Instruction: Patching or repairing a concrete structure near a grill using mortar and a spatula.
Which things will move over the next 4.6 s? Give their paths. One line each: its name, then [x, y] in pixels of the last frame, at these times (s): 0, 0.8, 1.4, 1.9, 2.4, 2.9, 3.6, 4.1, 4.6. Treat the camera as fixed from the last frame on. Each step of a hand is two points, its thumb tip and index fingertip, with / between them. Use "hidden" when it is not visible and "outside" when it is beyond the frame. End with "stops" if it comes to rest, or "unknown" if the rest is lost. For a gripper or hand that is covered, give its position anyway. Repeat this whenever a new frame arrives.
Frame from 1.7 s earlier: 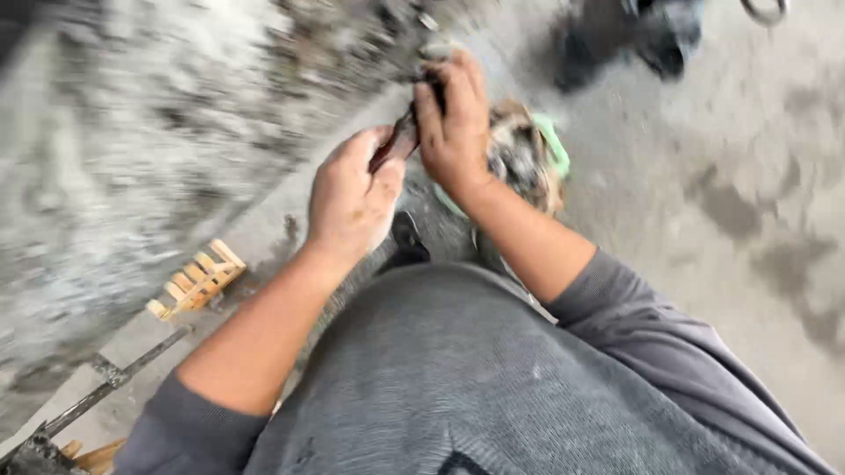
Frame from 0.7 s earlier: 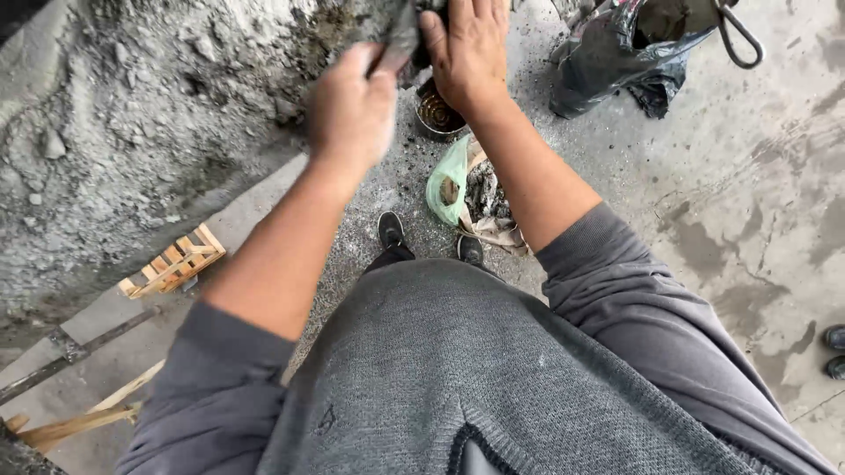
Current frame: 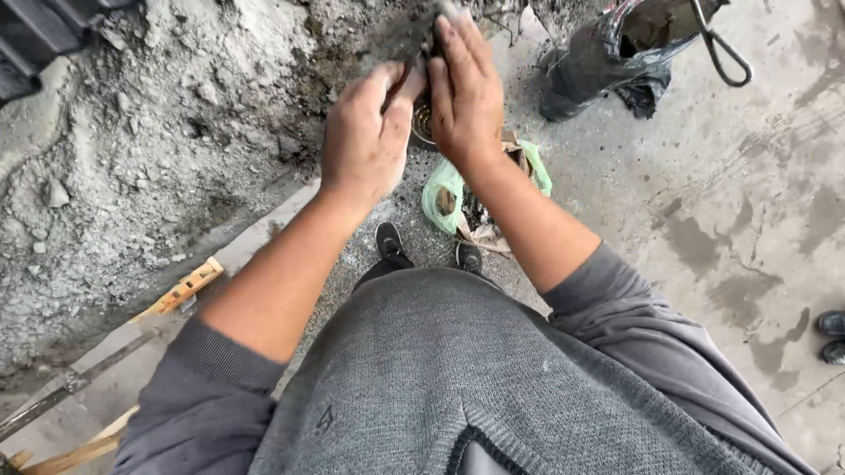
wooden-handled metal spatula: [416, 77] [403, 146] [384, 21] [414, 101] [374, 104] [375, 68] [379, 0] [315, 87] [319, 194]
left hand: [407, 92]/[408, 74] [374, 183]/[377, 162] [380, 39]/[376, 9] [395, 150]/[387, 118] [350, 160]/[353, 132] [335, 23]/outside [360, 21]/outside [296, 132]/[290, 109] [302, 247]/[282, 213]
right hand: [442, 65]/[445, 26] [503, 141]/[506, 129] [415, 31]/outside [436, 123]/[449, 77] [470, 166]/[478, 145] [433, 26]/outside unknown

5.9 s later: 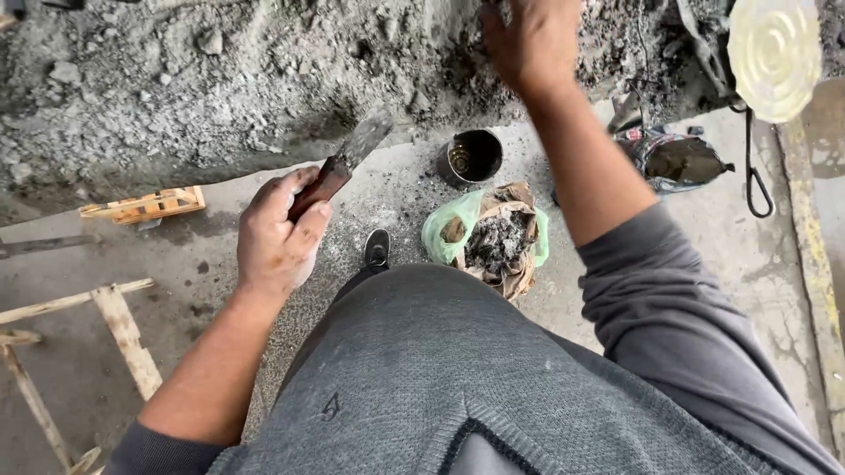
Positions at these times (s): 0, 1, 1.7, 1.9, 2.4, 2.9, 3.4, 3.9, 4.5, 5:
wooden-handled metal spatula: [343, 161] [357, 82] [438, 124] [490, 148] [454, 198] [189, 210] [232, 204] [315, 215] [258, 258] [177, 267]
dark charcoal-like chunk: hidden hidden hidden hidden [564, 206] [463, 186] [601, 187] hidden hidden hidden
left hand: [323, 205]/[312, 173] [340, 92]/[338, 77] [423, 139]/[422, 115] [476, 165]/[477, 156] [439, 224]/[438, 203] [189, 255]/[182, 227] [199, 242]/[204, 220] [310, 239]/[310, 221] [259, 292]/[261, 274] [188, 298]/[192, 289]
right hand: [492, 3]/outside [383, 60]/[413, 4] [467, 96]/[496, 54] [503, 139]/[521, 105] [549, 215]/[560, 200] [454, 196]/[461, 178] [608, 174]/[613, 162] outside outside unknown

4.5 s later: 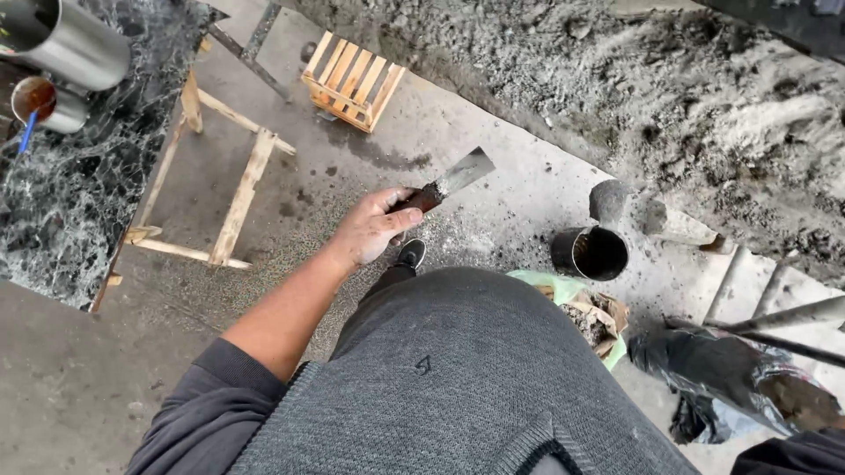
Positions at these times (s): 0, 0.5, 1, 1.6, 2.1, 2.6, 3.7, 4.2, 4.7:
wooden-handled metal spatula: [438, 189] [383, 152] [319, 33] [431, 44] [436, 50] hidden hidden hidden hidden
round gold tin lid: hidden hidden [740, 351] [461, 146] [460, 155] [472, 166] [497, 176] [512, 186] [518, 188]
left hand: [420, 213]/[426, 203] [373, 179]/[375, 175] [313, 66]/[303, 47] [415, 87]/[407, 48] [415, 67]/[421, 23] [419, 54]/[436, 16] [468, 60]/[491, 30] unknown

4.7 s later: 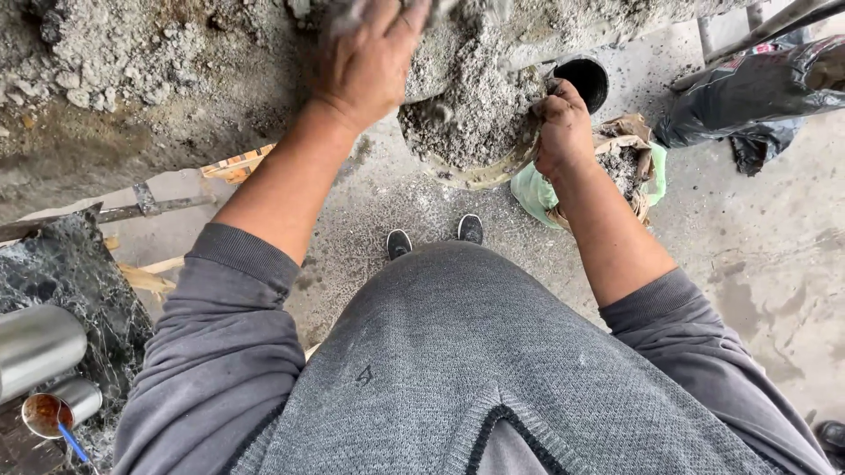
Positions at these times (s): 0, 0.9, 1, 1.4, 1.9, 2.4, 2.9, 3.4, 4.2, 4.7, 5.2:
wooden-handled metal spatula: hidden [435, 88] [428, 83] [440, 95] [468, 124] [480, 118] [343, 1] [403, 13] [319, 65] [344, 70] [453, 26]
round gold tin lid: [471, 121] [467, 130] [470, 131] [522, 142] [645, 192] [634, 183] [481, 136] [471, 119] [464, 108] [461, 119] [481, 111]
right hand: [543, 105]/[540, 85] [535, 107]/[531, 89] [538, 110]/[539, 97] [597, 154]/[601, 134] [687, 204]/[689, 201] [656, 186]/[664, 186] [548, 133]/[547, 116] [538, 103]/[537, 88] [531, 93]/[533, 86] [539, 90]/[538, 73] [545, 92]/[545, 76]

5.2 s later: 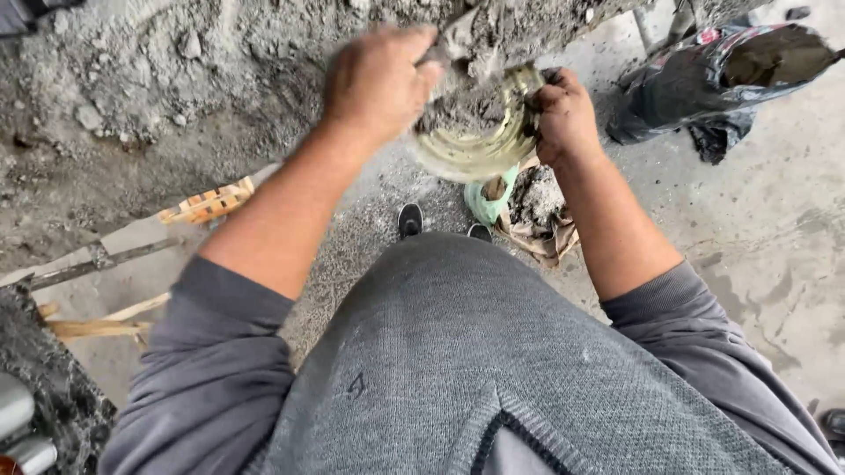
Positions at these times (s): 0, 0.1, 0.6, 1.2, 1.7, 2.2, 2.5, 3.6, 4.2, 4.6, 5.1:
wooden-handled metal spatula: [445, 46] [397, 61] [300, 136] [458, 40] [465, 26] [509, 19] [373, 88] [444, 65] [398, 145] [411, 162] [391, 201]
round gold tin lid: [474, 121] [474, 124] [475, 118] [490, 105] [524, 86] [533, 76] [534, 78] [556, 104] [573, 188] [598, 185] outside
left hand: [423, 64]/[415, 54] [394, 76]/[383, 66] [302, 146]/[296, 136] [440, 61]/[431, 42] [457, 40]/[445, 29] [503, 24]/[493, 18] [367, 102]/[363, 79] [438, 83]/[431, 42] [398, 173]/[374, 145] [409, 192]/[388, 161] [385, 216]/[367, 181]
right hand: [536, 95]/[533, 80] [539, 96]/[535, 78] [543, 93]/[540, 77] [560, 86]/[558, 70] [600, 73]/[601, 50] [605, 65]/[606, 42] [606, 67]/[610, 44] [618, 108]/[623, 87] [599, 181]/[612, 178] [633, 197]/[640, 197] outside

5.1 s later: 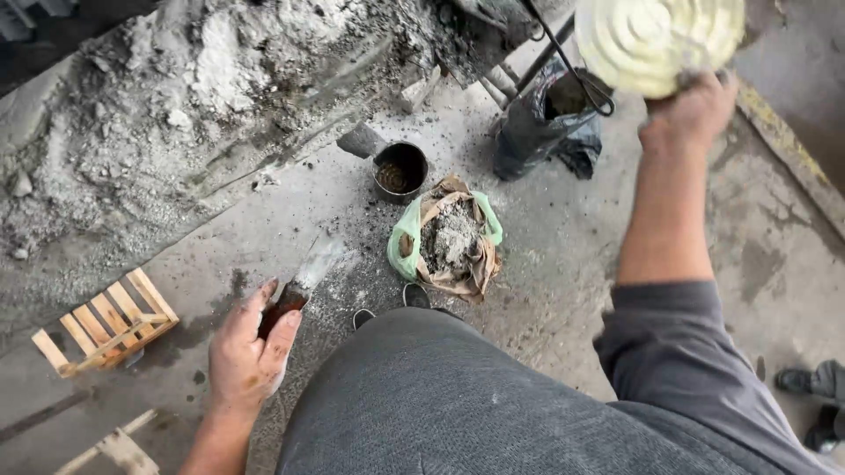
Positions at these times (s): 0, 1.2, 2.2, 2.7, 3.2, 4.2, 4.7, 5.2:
wooden-handled metal spatula: [297, 290] [203, 279] hidden hidden hidden hidden hidden hidden
long black metal drip tray: hidden hidden hidden hidden hidden [256, 130] [321, 210] [329, 197]
left hand: [292, 306]/[271, 277] [209, 313]/[197, 285] unknown
right hand: [704, 67]/[720, 53] [237, 302]/[226, 281] [546, 68]/[542, 68] unknown

